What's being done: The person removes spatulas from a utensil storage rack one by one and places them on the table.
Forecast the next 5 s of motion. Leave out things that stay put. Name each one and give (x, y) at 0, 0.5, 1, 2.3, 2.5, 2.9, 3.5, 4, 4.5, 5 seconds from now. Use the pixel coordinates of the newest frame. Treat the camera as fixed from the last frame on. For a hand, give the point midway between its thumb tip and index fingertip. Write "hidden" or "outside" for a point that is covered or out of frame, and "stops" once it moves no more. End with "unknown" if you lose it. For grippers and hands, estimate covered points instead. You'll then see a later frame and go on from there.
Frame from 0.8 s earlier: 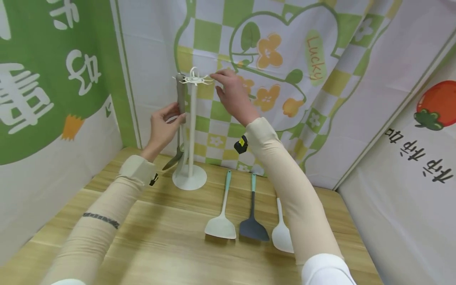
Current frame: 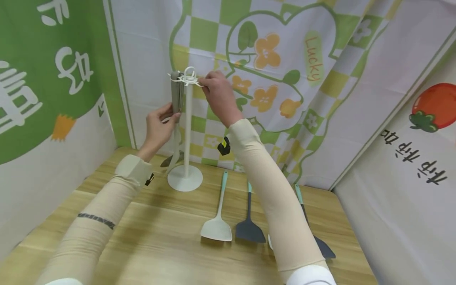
beige spatula with grey-brown handle: (176, 127) (173, 126) (173, 127) (163, 129) (161, 132) (155, 139) (155, 149) (153, 159) (150, 172) (147, 183)
left hand: (173, 109) (172, 110) (172, 109) (163, 104) (159, 105) (152, 111) (152, 116) (156, 122) (156, 134) (156, 142)

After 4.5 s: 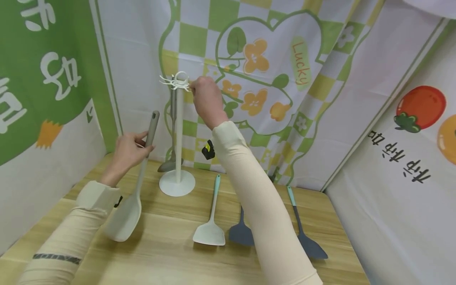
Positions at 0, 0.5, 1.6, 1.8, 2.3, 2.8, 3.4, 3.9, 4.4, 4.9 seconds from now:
beige spatula with grey-brown handle: (140, 177) (138, 189) (138, 203) (136, 205) (135, 208) (133, 210) (133, 213) stops
left hand: (147, 138) (146, 147) (148, 163) (148, 167) (146, 171) (146, 174) (146, 178) (144, 181) (141, 184) (142, 185)

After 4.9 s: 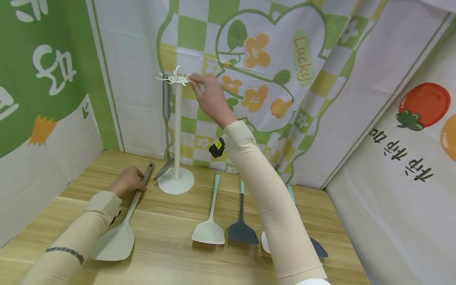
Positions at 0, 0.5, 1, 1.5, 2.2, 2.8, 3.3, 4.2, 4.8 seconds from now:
left hand: (140, 182) (139, 183) (140, 166) (147, 138) (152, 122) (155, 113) (159, 108) (163, 103) (158, 100)

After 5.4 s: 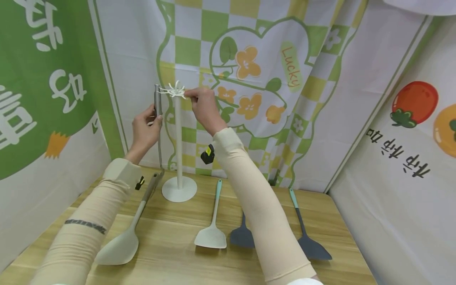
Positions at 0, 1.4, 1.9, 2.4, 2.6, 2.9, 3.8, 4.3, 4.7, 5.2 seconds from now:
stainless steel spatula: (159, 139) (144, 144) (140, 147) (134, 150) (131, 153) (129, 156) (119, 168) (114, 175) (108, 180) (103, 184)
left hand: (155, 110) (142, 112) (139, 113) (135, 115) (134, 116) (133, 118) (129, 127) (125, 133) (121, 137) (119, 141)

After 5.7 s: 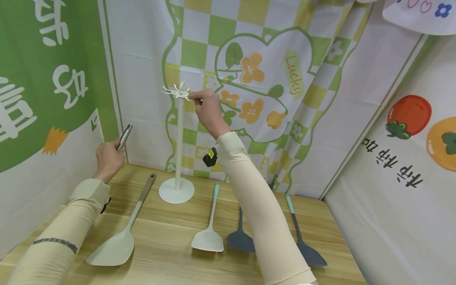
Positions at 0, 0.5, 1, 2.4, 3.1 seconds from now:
stainless steel spatula: (98, 187) (96, 190) (95, 195) (88, 210) (86, 212)
left hand: (119, 143) (120, 146) (122, 154) (120, 177) (116, 181)

